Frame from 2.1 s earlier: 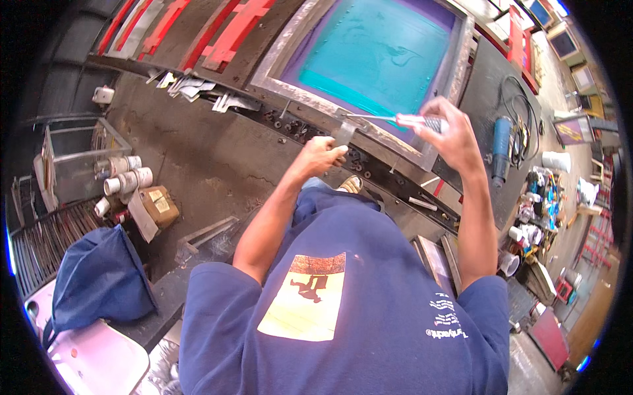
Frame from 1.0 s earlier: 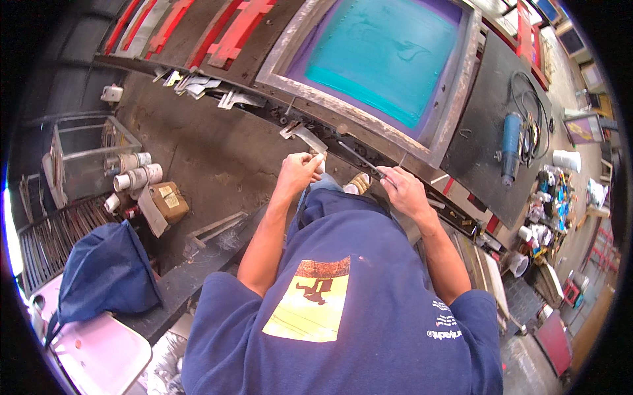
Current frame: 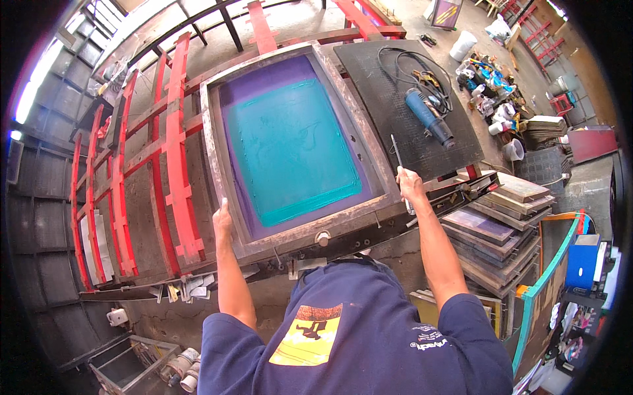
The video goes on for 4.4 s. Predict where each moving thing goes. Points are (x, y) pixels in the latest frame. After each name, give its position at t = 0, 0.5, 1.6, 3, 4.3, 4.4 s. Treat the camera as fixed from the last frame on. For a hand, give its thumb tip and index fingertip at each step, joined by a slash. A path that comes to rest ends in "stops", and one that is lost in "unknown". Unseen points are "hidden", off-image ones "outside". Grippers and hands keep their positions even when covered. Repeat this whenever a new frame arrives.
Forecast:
long screwdriver with red and white handle: (403, 178) (430, 212) hidden hidden hidden hidden
printing screen with teal and purple mesh: (294, 150) (294, 152) (306, 100) (523, 132) (529, 181) (530, 185)
left hand: (224, 198)/(233, 210) (226, 202)/(229, 205) (200, 183)/(214, 179) (532, 135)/(531, 131) (535, 187)/(534, 183) (535, 188)/(534, 185)
right hand: (401, 166)/(400, 182) (436, 205)/(433, 206) (421, 166)/(415, 184) (503, 185)/(490, 185) (435, 280)/(426, 280) (429, 280)/(421, 279)

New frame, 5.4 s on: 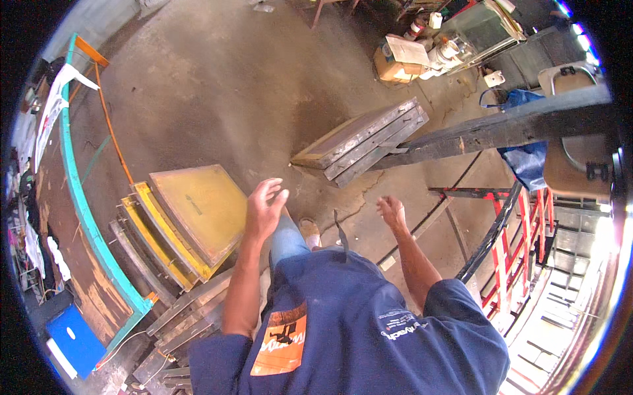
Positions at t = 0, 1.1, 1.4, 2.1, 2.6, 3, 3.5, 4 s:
printing screen with pink mesh and yellow border: (351, 133) (322, 106) (304, 108) (83, 164) hidden outside outside outside
left hand: (285, 194)/(279, 183) (248, 246)/(248, 246) (299, 294)/(294, 288) (309, 371)/(280, 385) unknown
right hand: (379, 200)/(381, 199) (341, 83)/(343, 87) (306, 68)/(310, 75) unknown

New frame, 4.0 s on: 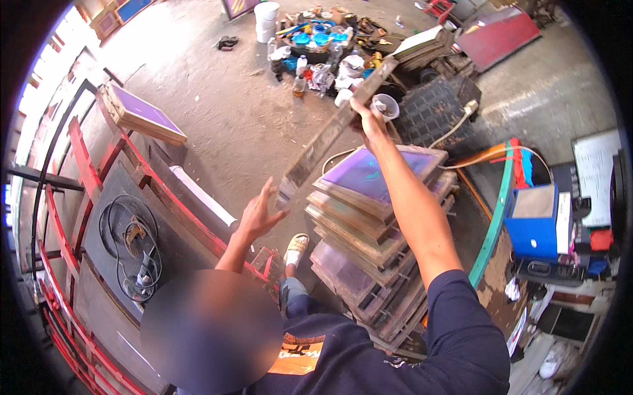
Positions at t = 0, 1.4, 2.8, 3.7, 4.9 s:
printing screen with pink mesh and yellow border: (331, 135) (375, 169) hidden hidden hidden
left hand: (284, 212)/(272, 185) (288, 259)/(286, 251) outside outside outside
right hand: (354, 101)/(351, 102) (420, 165)/(415, 175) outside outside outside/(325, 392)

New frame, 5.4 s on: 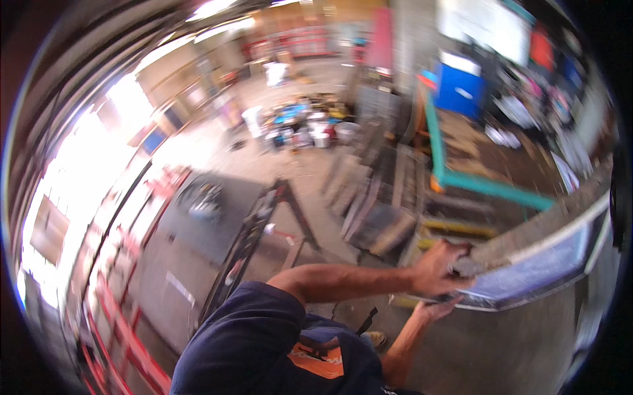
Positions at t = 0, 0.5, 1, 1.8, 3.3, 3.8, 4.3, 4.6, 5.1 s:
long screwdriver with red and white handle: hidden hidden (146, 279) hidden (222, 256) (197, 242) (163, 294) (164, 299) (168, 301)
white-framed printing screen with lavender mesh: (529, 267) (200, 104) (111, 224) (176, 294) stops
left hand: (472, 285)/(475, 256) (177, 271)/(162, 236) (45, 281)/(55, 266) (169, 338)/(175, 346) (192, 318)/(192, 318) (176, 313)/(178, 311) (189, 312)/(190, 312) stops
right hand: (467, 297)/(464, 283) (283, 185)/(293, 170) (180, 172)/(184, 161) (197, 250)/(198, 241) (238, 253)/(230, 247) (225, 217)/(230, 213) (161, 295)/(161, 284) (163, 300)/(161, 288) (168, 304)/(166, 290)

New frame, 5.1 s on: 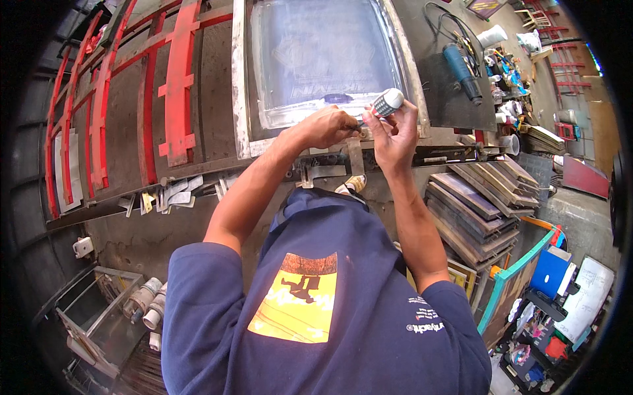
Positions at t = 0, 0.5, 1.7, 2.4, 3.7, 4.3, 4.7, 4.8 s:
long screwdriver with red and white handle: (376, 112) (375, 116) (362, 121) (378, 113) (376, 109) (377, 107) (405, 134) (409, 139)
left hand: (356, 134)/(350, 131) (353, 135)/(350, 133) (346, 136)/(352, 125) (375, 131)/(366, 121) (372, 124)/(370, 105) (374, 123)/(372, 100) (342, 141)/(344, 135) (345, 141)/(345, 135)
right hand: (370, 114)/(390, 98) (370, 118)/(391, 102) (351, 108)/(363, 114) (377, 116)/(387, 101) (373, 114)/(387, 99) (372, 115)/(384, 91) (397, 128)/(394, 125) (405, 132)/(403, 129)

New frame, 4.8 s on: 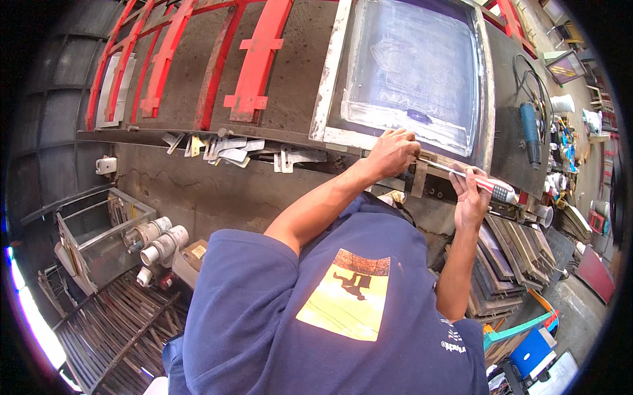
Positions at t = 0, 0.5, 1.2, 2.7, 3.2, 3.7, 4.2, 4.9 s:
long screwdriver with red and white handle: (473, 180) (486, 193) (465, 175) (473, 148) (463, 154) hidden hidden (486, 165)
left hand: (414, 158)/(415, 153) (339, 173)/(338, 167) (425, 158)/(428, 144) (458, 160)/(463, 148) (454, 157)/(464, 143) (456, 155)/(458, 137) (459, 152)/(461, 136) (472, 163)/(479, 142)
right hand: (472, 172)/(471, 169) (482, 184)/(481, 181) (455, 167)/(461, 166) (467, 154)/(482, 137) (466, 150)/(476, 131) (470, 159)/(471, 135) (473, 163)/(475, 140) (489, 168)/(491, 144)

